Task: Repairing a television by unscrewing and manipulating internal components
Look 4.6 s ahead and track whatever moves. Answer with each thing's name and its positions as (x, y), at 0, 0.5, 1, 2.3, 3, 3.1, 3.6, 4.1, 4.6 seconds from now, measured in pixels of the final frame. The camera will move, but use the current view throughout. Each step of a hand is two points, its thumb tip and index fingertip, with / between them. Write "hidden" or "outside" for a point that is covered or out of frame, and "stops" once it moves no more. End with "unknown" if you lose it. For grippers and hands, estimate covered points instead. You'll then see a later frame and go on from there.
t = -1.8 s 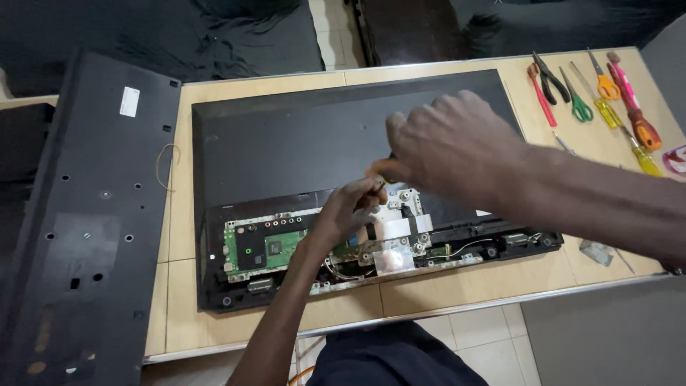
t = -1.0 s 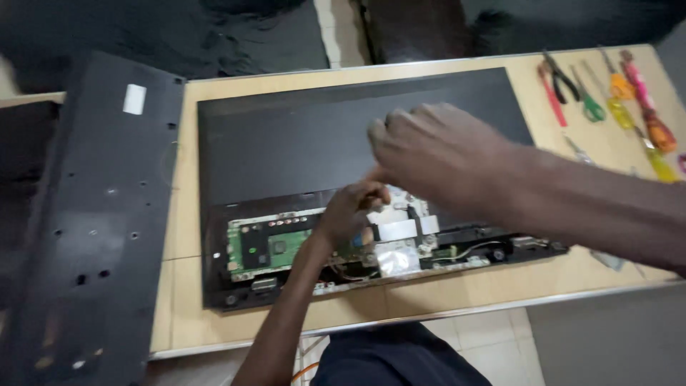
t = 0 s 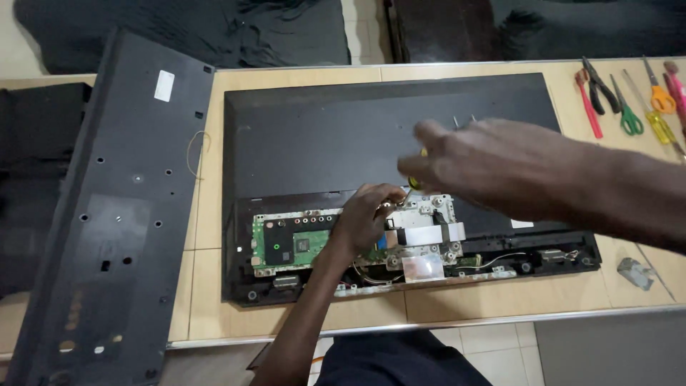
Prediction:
large yellow and black screwdriver: (416, 181) (425, 181) (437, 178) (446, 179) (430, 175) (434, 173) (428, 176) (448, 172) (436, 173)
right hand: (442, 186)/(420, 170) (455, 176)/(432, 166) (461, 186)/(444, 171) (466, 177)/(457, 178) (478, 177)/(440, 151) (463, 173)/(444, 157) (440, 173)/(442, 166) (449, 163)/(459, 166) (453, 168)/(461, 155)

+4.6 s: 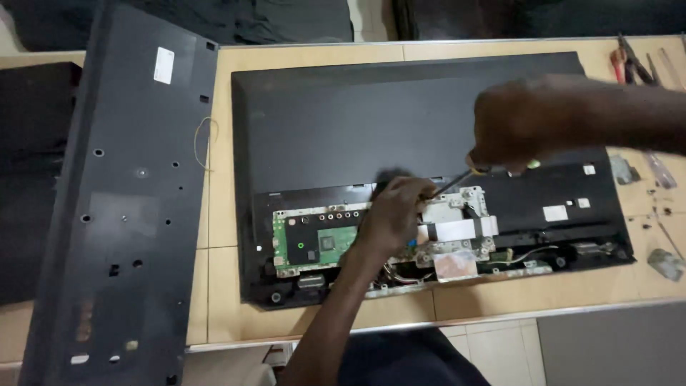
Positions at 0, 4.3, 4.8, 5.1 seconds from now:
left hand: (411, 205)/(426, 189) (433, 244)/(461, 250) (426, 255)/(434, 217) (326, 219)/(328, 191)

